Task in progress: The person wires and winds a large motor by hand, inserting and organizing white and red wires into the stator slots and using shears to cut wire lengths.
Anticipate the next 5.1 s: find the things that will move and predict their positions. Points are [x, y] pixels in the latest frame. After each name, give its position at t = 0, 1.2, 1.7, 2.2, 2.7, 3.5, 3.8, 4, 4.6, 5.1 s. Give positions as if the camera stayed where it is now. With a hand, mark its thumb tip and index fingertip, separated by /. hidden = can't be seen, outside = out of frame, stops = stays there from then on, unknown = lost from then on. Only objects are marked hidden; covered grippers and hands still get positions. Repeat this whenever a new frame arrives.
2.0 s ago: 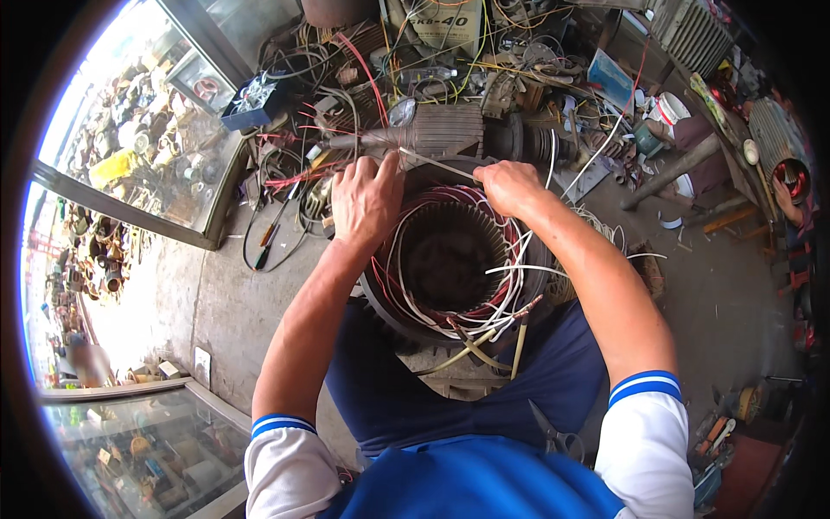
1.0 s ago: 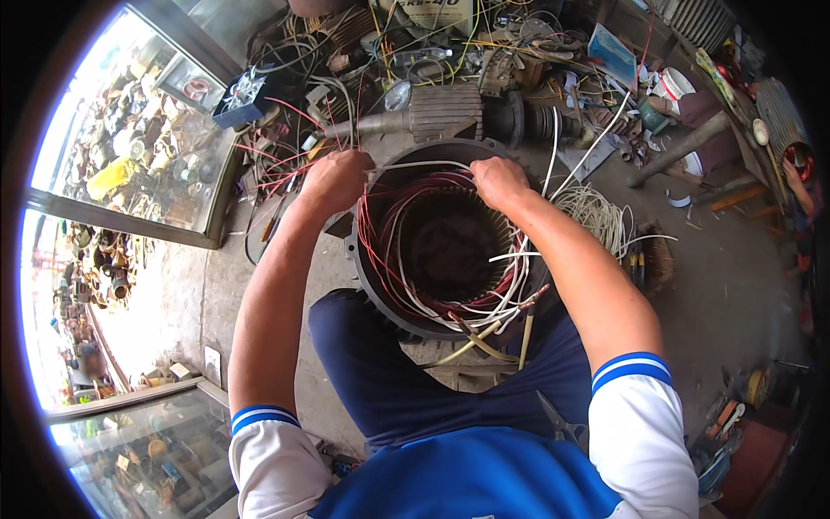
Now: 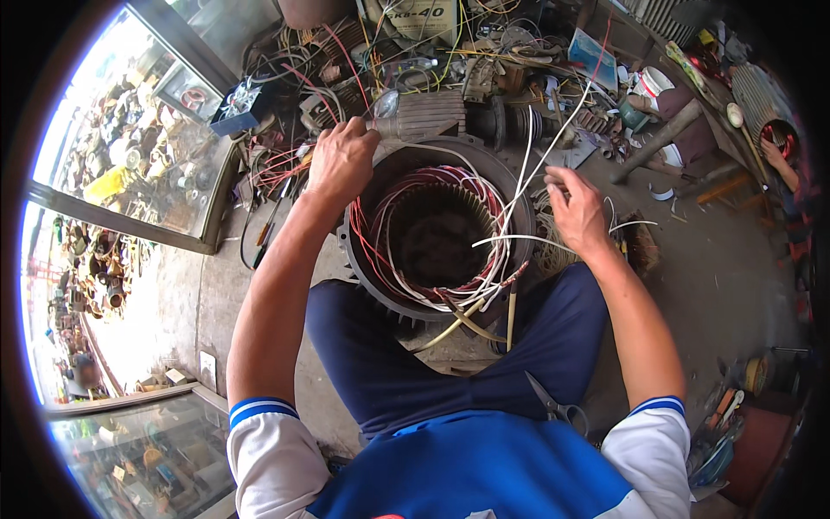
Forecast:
long white-sleeved red lead wire: [550, 151] [550, 151] [490, 99] [448, 139] [480, 127] [451, 147] [438, 151] [433, 152] [423, 147] [444, 148]
long white-sleeved red lead wire: [528, 149] [528, 149] [528, 149] [528, 149] [528, 149] [530, 143] [513, 138] [482, 130] [429, 141] [435, 141]
left hand: [365, 150]/[372, 144] [425, 131]/[425, 126] [370, 154]/[373, 147] [377, 142]/[381, 137] [372, 146]/[378, 138] [364, 148]/[368, 143] [355, 160]/[364, 154] [356, 162]/[364, 157] [364, 156]/[370, 150] [374, 143]/[375, 141]
right hand: [552, 186]/[550, 170] [585, 247]/[586, 241] [507, 150]/[495, 126] [467, 161]/[455, 149] [481, 153]/[483, 136] [520, 140]/[540, 132] [512, 160]/[520, 152] [501, 159]/[500, 145] [485, 165]/[473, 154] [482, 164]/[467, 154]

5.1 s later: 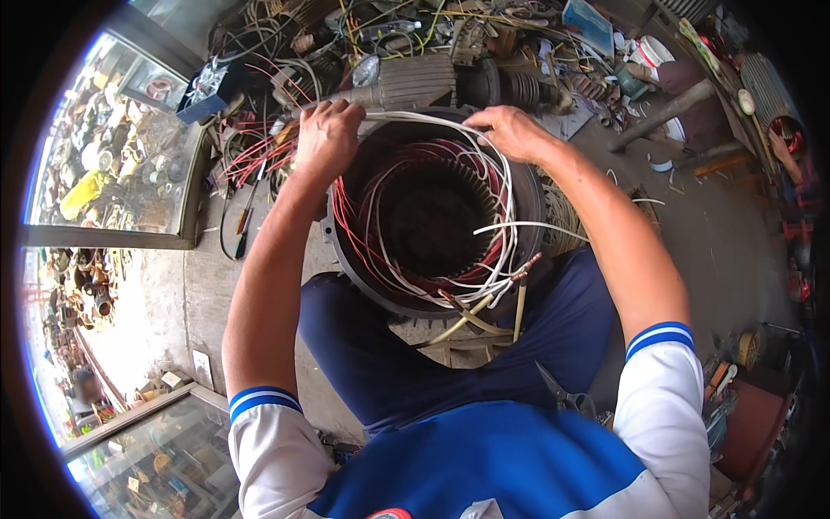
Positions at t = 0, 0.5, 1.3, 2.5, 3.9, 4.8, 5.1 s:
metal shears: [564, 396] [564, 396] [564, 396] [564, 396] [564, 396] [627, 383] [708, 362]
short white-sleeved lead wire: [475, 140] [479, 138] [472, 136] [529, 121] stops
long white-sleeved red lead wire: [441, 123] [446, 121] [435, 121] [558, 65] stops
long white-sleeved red lead wire: [434, 118] [440, 117] [421, 115] [591, 138] [449, 15] hidden hidden
left hand: [355, 119]/[356, 116] [360, 112]/[366, 103] [354, 120]/[360, 113] [436, 173]/[440, 155] [478, 59]/[471, 69] [757, 197]/[720, 196] [725, 305]/[719, 281]
right hand: [480, 137]/[463, 126] [474, 144]/[459, 133] [477, 144]/[462, 132] [541, 102]/[525, 105] [585, 346]/[587, 332] [598, 392]/[628, 358] [675, 368]/[717, 331]

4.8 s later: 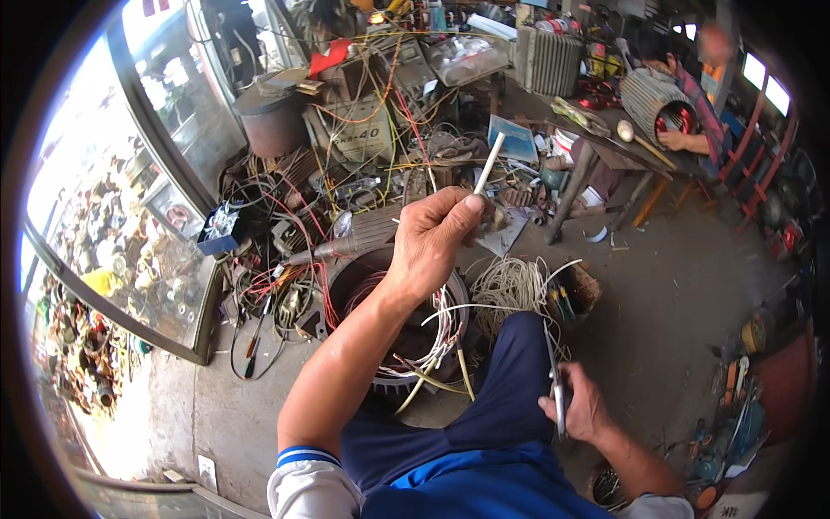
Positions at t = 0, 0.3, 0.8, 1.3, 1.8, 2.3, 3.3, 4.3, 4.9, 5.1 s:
metal shears: [558, 387] [565, 312] [598, 295] [538, 330] [541, 345] [534, 345] [566, 203] [534, 399] [526, 439] [526, 439]
long white-sleeved red lead wire: [432, 178] [432, 178] [432, 178] [432, 178] [430, 211] [418, 141] [497, 138] [387, 172] [390, 210] [359, 204]
long white-sleeved red lead wire: [477, 192] [535, 250] [438, 192] [322, 203] [332, 188] stops
left hand: [480, 198]/[486, 214] [525, 264]/[526, 257] [455, 204]/[460, 198] [379, 228]/[364, 233] [435, 218]/[444, 238] [427, 147]/[440, 174] [495, 139]/[519, 150] [396, 158]/[416, 165] [423, 250]/[420, 253] [410, 262]/[410, 257]
right hand: [539, 405]/[555, 371] [550, 335]/[568, 292] [575, 312]/[589, 290] [522, 348]/[534, 330] [526, 358]/[535, 341] [518, 361]/[531, 344] [561, 232]/[571, 193] [544, 411]/[550, 391] [449, 313]/[452, 295] [420, 297]/[429, 302]

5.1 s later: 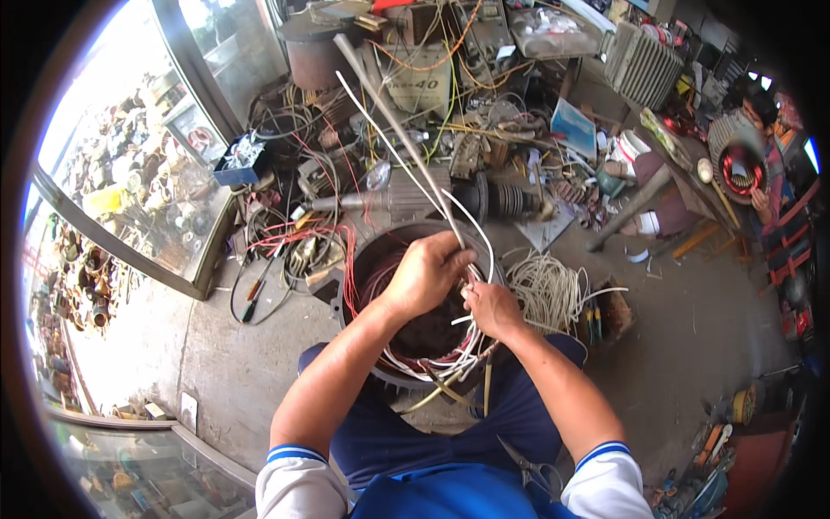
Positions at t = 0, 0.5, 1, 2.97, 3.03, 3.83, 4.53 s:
long white-sleeved red lead wire: [425, 175] [455, 163] [504, 173] [527, 228] [518, 220] [577, 219] [572, 243]
left hand: [470, 259]/[470, 253] [486, 277]/[473, 275] [496, 297]/[482, 291] [458, 309]/[456, 302] [457, 307]/[457, 302] [487, 300]/[486, 296] [486, 300]/[486, 297]
right hand: [463, 291]/[470, 298] [487, 240]/[484, 206] [491, 71]/[488, 82] [484, 3]/[491, 17] [534, 66]/[522, 68] [515, 258]/[512, 259] [495, 272]/[492, 272]

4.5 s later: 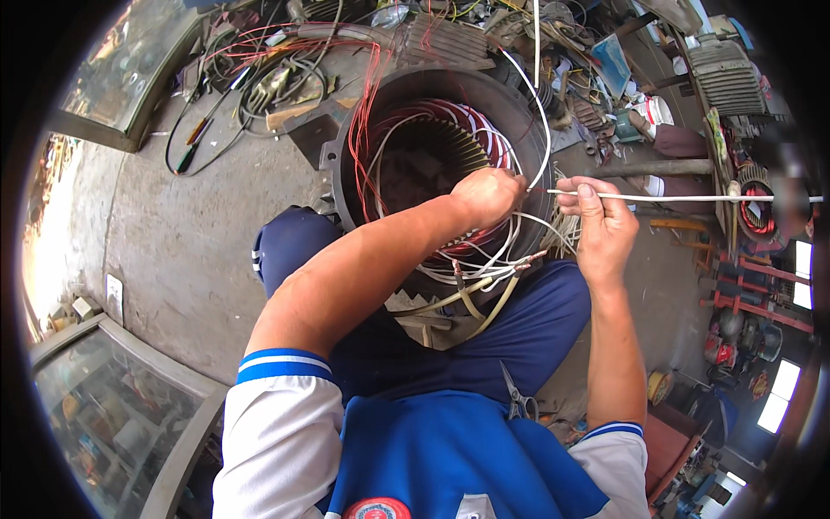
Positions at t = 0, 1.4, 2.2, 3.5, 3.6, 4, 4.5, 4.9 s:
long white-sleeved red lead wire: [661, 197] [689, 126] [593, 148] hidden hidden hidden hidden [599, 149]
long white-sleeved red lead wire: [537, 42] [537, 42] [537, 42] outside [572, 10] [636, 66] [690, 95] [594, 78]
left hand: [515, 196]/[512, 193] [609, 189]/[576, 177] [505, 185]/[500, 179] [547, 114]/[551, 100] [541, 117]/[545, 104] [521, 157]/[514, 154] [515, 149]/[508, 148] [514, 157]/[513, 146]

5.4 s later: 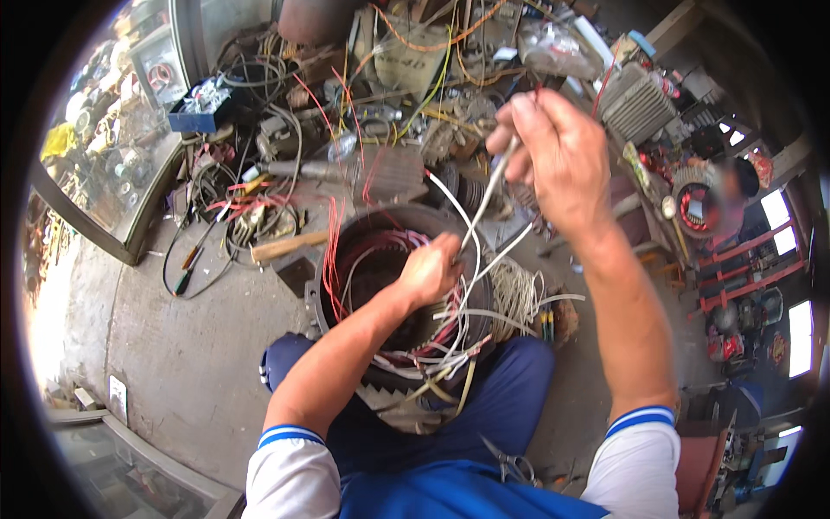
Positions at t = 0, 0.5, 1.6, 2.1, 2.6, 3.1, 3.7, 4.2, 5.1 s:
long white-sleeved red lead wire: [490, 192] [462, 241] [476, 212] stops
loose white insulating sleeve: [506, 319] [506, 319] [506, 319] [496, 318] [459, 289] [432, 313] [453, 287] [433, 199] [455, 223]
left hand: [461, 262]/[456, 251] [454, 259]/[443, 262] [428, 259]/[416, 257] [467, 318]/[472, 292] [405, 274]/[397, 274] [402, 257]/[398, 246] [413, 251]/[416, 240] [426, 250]/[423, 249] [410, 264]/[407, 259]
right hand: [515, 96]/[502, 123] [539, 90]/[523, 124] [533, 361]/[543, 344] [519, 330]/[517, 325] [476, 303]/[476, 295] [450, 323]/[454, 318] [473, 294]/[477, 287] [430, 199]/[432, 197] [455, 231]/[455, 226]

